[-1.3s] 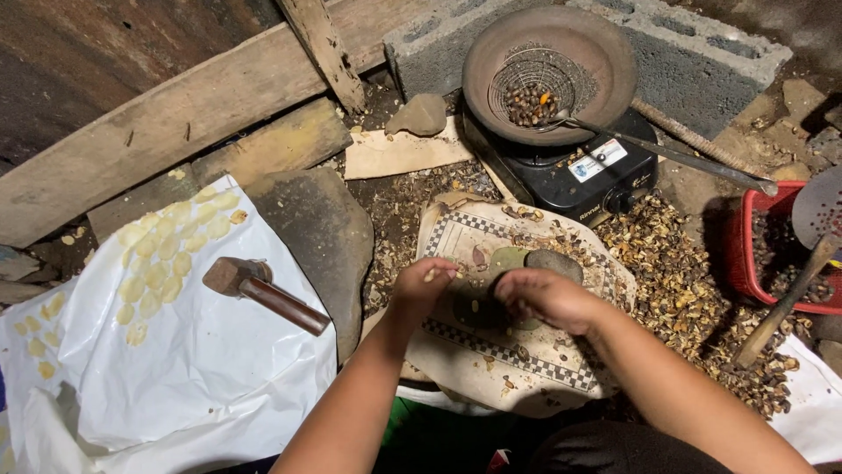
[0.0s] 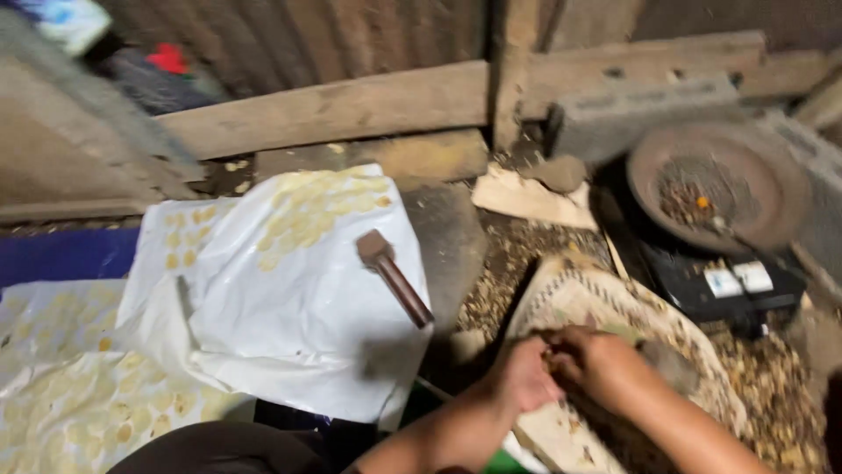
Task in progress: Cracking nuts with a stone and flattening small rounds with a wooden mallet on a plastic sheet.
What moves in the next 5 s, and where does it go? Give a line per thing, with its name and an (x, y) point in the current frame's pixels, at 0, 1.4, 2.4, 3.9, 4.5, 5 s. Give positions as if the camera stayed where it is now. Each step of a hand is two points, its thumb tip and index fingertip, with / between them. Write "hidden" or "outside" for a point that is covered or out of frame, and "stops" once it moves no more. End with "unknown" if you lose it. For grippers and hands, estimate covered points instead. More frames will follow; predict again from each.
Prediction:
wooden mallet: (392, 274) (421, 233) (431, 149) (385, 212) (379, 221) (376, 209)
left hand: (549, 342)/(560, 343) (359, 226)/(361, 224) (381, 220)/(383, 219) (334, 236)/(339, 230) (339, 244)/(331, 226) (326, 240)/(325, 236)
right hand: (567, 364)/(563, 346) (409, 245)/(439, 224) (407, 178)/(416, 189) (383, 233)/(403, 225) (369, 234)/(393, 238) (364, 221)/(391, 213)

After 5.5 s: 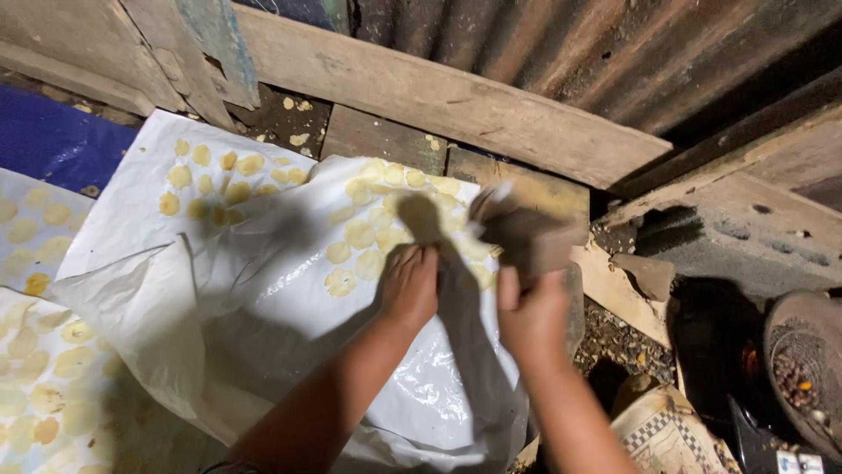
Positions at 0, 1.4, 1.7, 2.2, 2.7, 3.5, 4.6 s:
wooden mallet: (524, 248) (486, 252) (481, 266) (450, 283) (562, 231) (554, 249) (443, 269)
left hand: (431, 278)/(431, 247) (393, 303)/(389, 288) (406, 289)/(412, 273) (393, 296)/(393, 267) (408, 291)/(409, 276) (386, 304)/(391, 281) (378, 307)/(377, 303)
right hand: (500, 259)/(515, 264) (468, 267)/(488, 269) (464, 273)/(487, 274) (436, 308)/(464, 294) (520, 263)/(526, 273) (516, 284)/(523, 276) (427, 297)/(451, 293)

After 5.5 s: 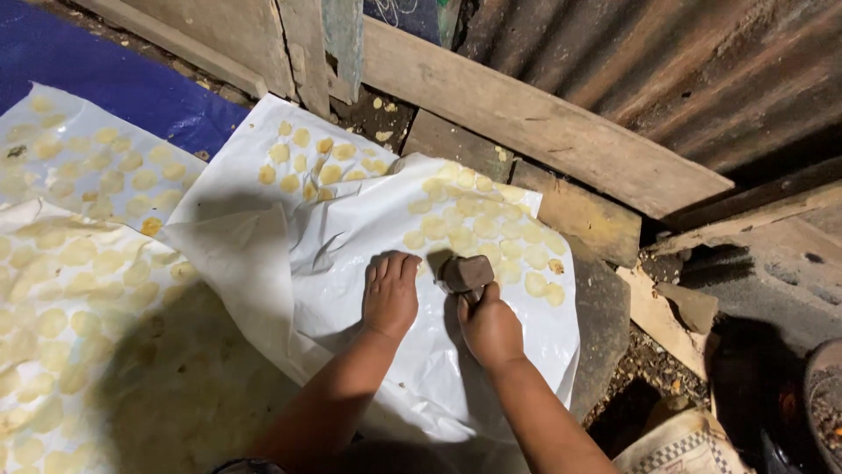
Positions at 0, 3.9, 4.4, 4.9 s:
wooden mallet: (470, 282) (573, 338) stops
handful of roasted nuts: hidden hidden (832, 418) outside
right hand: (463, 306)/(485, 303) (837, 448)/(830, 454) (801, 409)/(799, 411) outside

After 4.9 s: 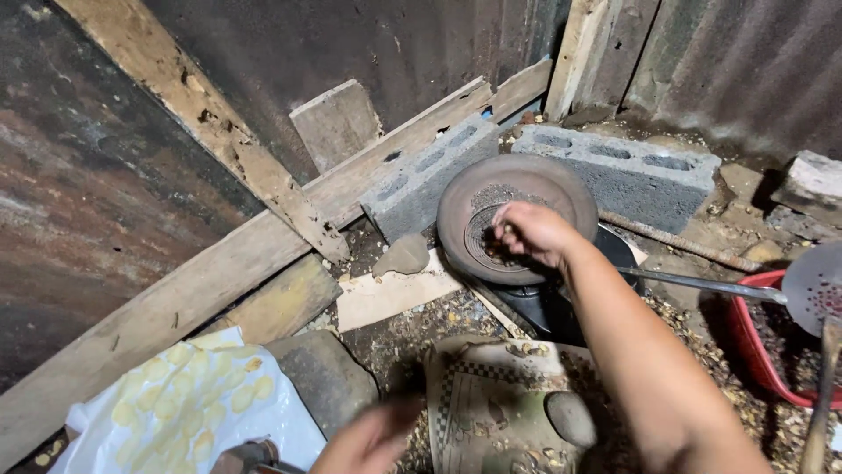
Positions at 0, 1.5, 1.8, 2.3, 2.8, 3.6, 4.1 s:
round grey hand stone: (570, 419) (532, 420) (544, 413) (541, 411) (533, 423) (526, 409) (509, 412)
handful of roasted nuts: (504, 237) hidden outside stops
left hand: (403, 443)/(412, 410) (515, 434)/(509, 425) (505, 434)/(500, 425) (507, 427)/(505, 416) (510, 428)/(508, 417) (494, 427)/(493, 413) (490, 427)/(487, 422)
right hand: (502, 214)/(492, 223) (551, 447)/(544, 405) (536, 438)/(532, 402) (542, 430)/(539, 389) (541, 447)/(536, 412) (533, 435)/(539, 403) (523, 433)/(511, 390)

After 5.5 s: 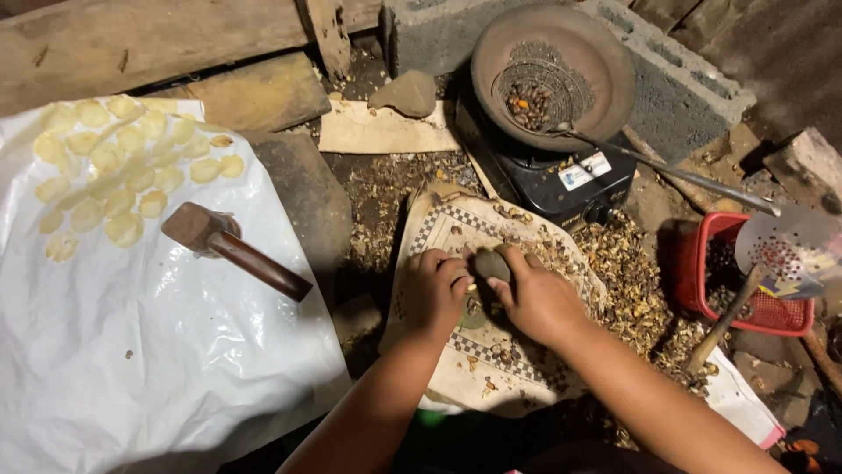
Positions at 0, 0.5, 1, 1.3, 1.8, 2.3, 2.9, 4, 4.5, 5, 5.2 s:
round grey hand stone: (491, 266) (484, 260) (464, 266) (482, 257) (456, 260) (462, 259) (445, 258) (525, 258) stops
left hand: (471, 282)/(462, 269) (449, 275)/(452, 267) (445, 275)/(445, 264) (445, 272)/(447, 266) (438, 277)/(439, 267) (441, 275)/(437, 248) (437, 289)/(420, 255) (460, 304)/(460, 296) (446, 273)/(448, 271) (456, 278)/(456, 274) (455, 287)/(456, 281)
right hand: (499, 286)/(503, 256) (485, 281)/(494, 255) (473, 284)/(473, 255) (483, 279)/(491, 252) (465, 276)/(465, 247) (467, 281)/(470, 251) (455, 280)/(457, 248) (499, 319)/(496, 309) (472, 292)/(472, 282) (498, 317)/(498, 303) (491, 310)/(489, 298)

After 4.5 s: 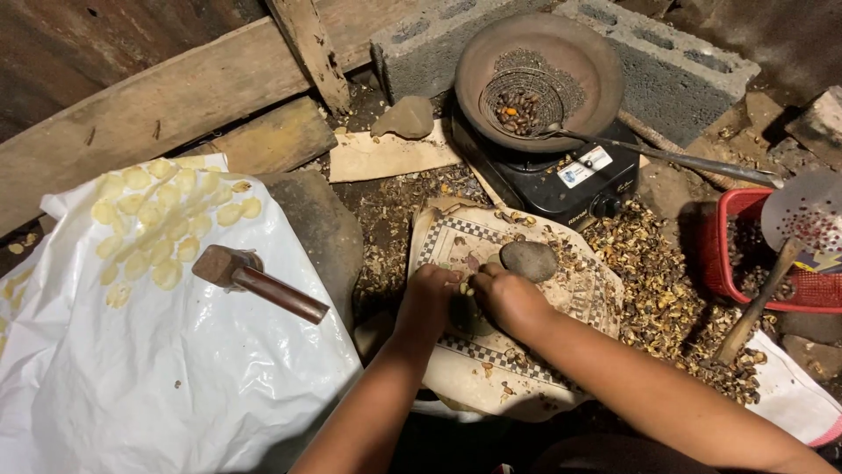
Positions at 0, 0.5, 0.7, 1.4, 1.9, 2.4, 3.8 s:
wooden mallet: (255, 280) (255, 280) (255, 280) (255, 280) (255, 280) (255, 280) (266, 174)
handful of roasted nuts: (466, 288) (460, 287) (467, 290) (449, 290) (474, 322) (479, 342) hidden
left hand: (454, 284)/(455, 281) (464, 288)/(464, 284) (465, 296)/(464, 290) (450, 281)/(458, 281) (466, 277)/(496, 281) (481, 289)/(501, 294) (266, 233)/(262, 225)
right hand: (482, 300)/(480, 290) (508, 321)/(507, 308) (501, 316)/(498, 304) (482, 299)/(482, 293) (500, 309)/(493, 297) (499, 320)/(494, 308) (265, 192)/(284, 198)

